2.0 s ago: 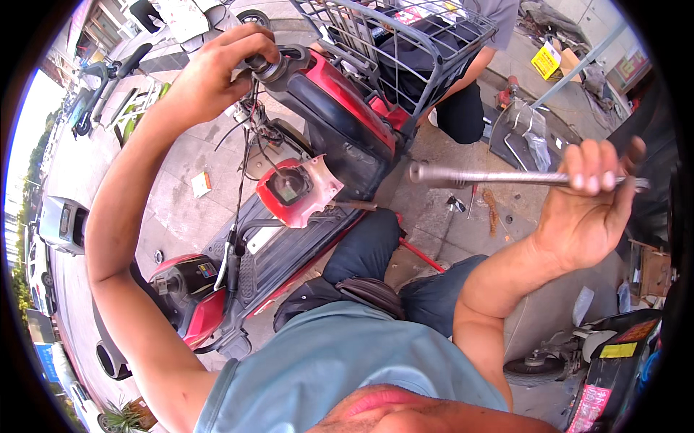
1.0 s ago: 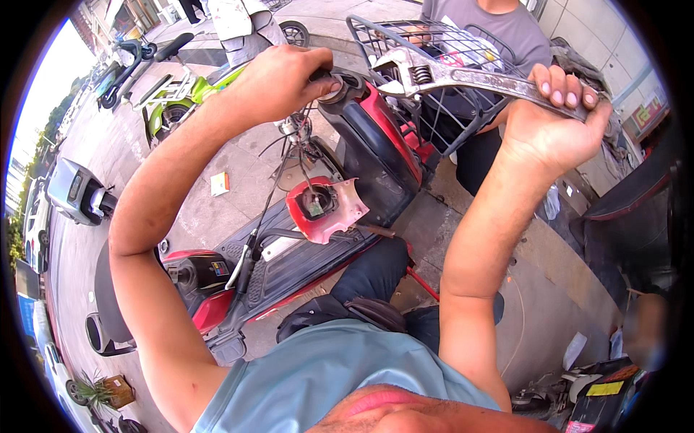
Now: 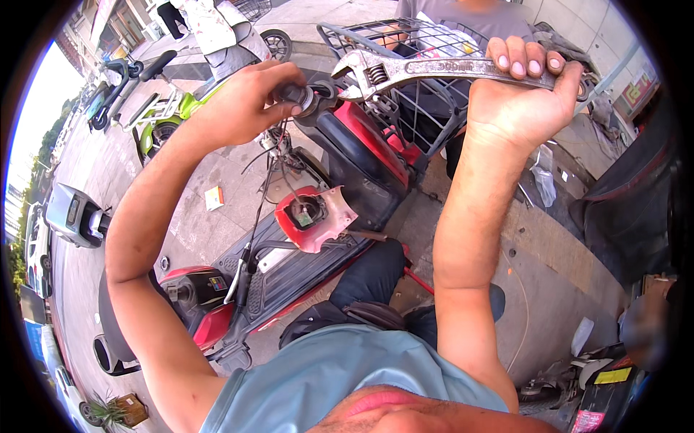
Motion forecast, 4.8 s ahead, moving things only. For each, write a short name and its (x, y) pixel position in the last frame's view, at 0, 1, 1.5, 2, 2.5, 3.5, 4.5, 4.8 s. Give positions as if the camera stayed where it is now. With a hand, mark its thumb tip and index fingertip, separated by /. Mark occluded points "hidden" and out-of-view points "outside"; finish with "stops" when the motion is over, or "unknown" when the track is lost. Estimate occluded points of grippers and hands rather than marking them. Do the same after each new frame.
large silver adjustable wrench: (455, 68) (408, 122) (434, 71) (396, 44) (382, 35) (378, 38) (389, 89) (356, 153)
left hand: (293, 111)/(297, 85) (285, 113)/(288, 87) (289, 110)/(288, 83) (300, 108)/(286, 87) (327, 59)/(340, 43) (338, 55)/(350, 51) (303, 96)/(289, 62) (320, 114)/(296, 81)
right hand: (572, 63)/(551, 71) (531, 158)/(494, 156) (554, 58)/(523, 71) (498, 2)/(481, 21) outside outside/(441, 2) (507, 74)/(483, 88) (396, 237)/(410, 184)

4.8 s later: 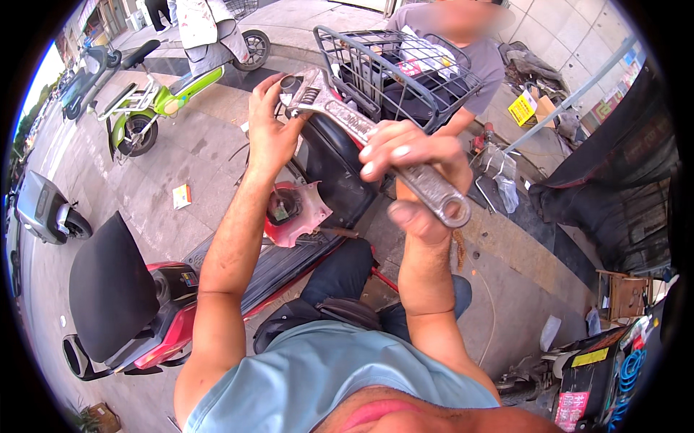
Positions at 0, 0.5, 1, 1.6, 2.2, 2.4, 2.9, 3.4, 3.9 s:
large silver adjustable wrench: (367, 132) (290, 164) (416, 108) (378, 50) (365, 36) (372, 42) (377, 57) (372, 77) hidden
left hand: (307, 109)/(290, 76) (313, 98)/(299, 79) (315, 101)/(294, 77) (317, 95)/(286, 78) (309, 91)/(284, 69) (298, 81)/(291, 63) (300, 87)/(292, 68) (333, 101)/(275, 73) (442, 93)/(460, 53)
right hand: (398, 205)/(409, 161) (248, 252)/(273, 250) (524, 155)/(501, 153) (476, 13)/(456, 30) outside/(432, 3) outside/(441, 11) (452, 16)/(437, 27) (486, 57)/(464, 58) (477, 119)/(472, 103)

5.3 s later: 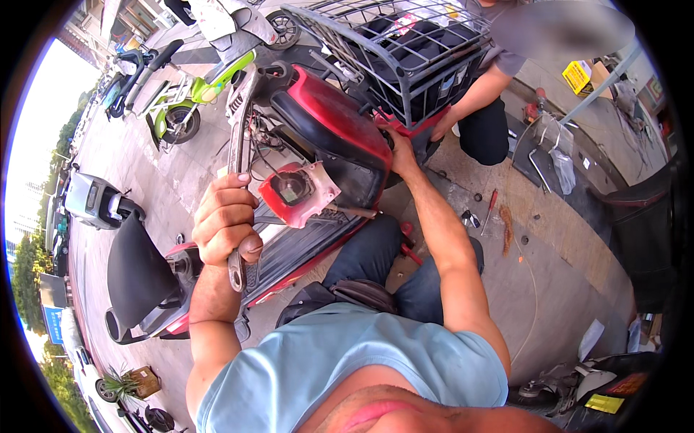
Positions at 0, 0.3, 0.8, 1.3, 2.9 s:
large silver adjustable wrench: (237, 157) (231, 160) (221, 159) (215, 155) (469, 229)
left hand: (257, 244)/(247, 227) (245, 246)/(238, 230) (206, 227)/(203, 210) (189, 212)/(186, 196) (203, 127)/(193, 108)
right hand: (372, 146)/(377, 127) (373, 146)/(378, 128) (380, 145)/(383, 128) (381, 147)/(384, 130) (469, 242)/(471, 236)

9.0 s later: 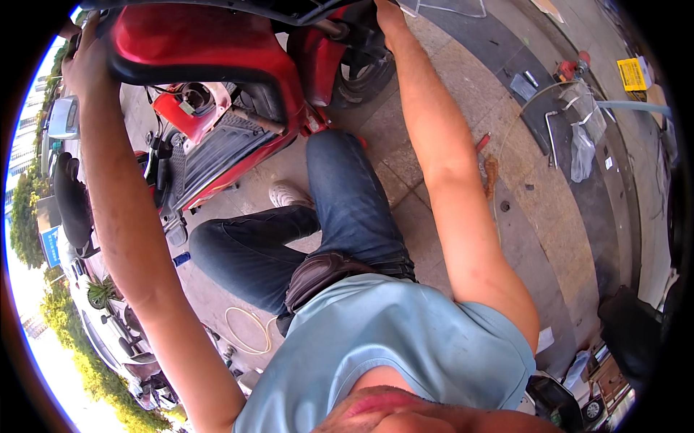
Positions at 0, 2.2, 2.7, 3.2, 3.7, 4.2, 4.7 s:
scooter front wheel with red fender: (349, 60) (378, 63) (378, 48) (357, 52) (362, 51) (377, 59) (368, 53)
right hand: outside/(368, 1) (383, 106)/(378, 104) (383, 56)/(385, 59) (407, 12)/(405, 16) (408, 16)/(394, 23) (379, 101)/(377, 102) (417, 15)/(412, 30)

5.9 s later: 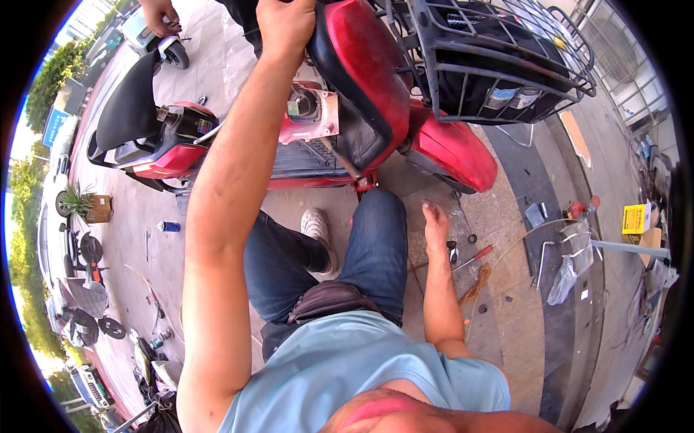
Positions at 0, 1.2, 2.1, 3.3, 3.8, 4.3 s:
large silver adjustable wrench: (419, 265) (419, 265) hidden (437, 271) (432, 268) (464, 290)
scooter front wheel with red fender: (450, 154) (426, 149) (448, 141) stops
right hand: (427, 202)/(424, 203) (474, 116)/(463, 117) (438, 198)/(433, 202) (432, 287)/(444, 288) (429, 288)/(434, 287) (433, 264)/(442, 264)

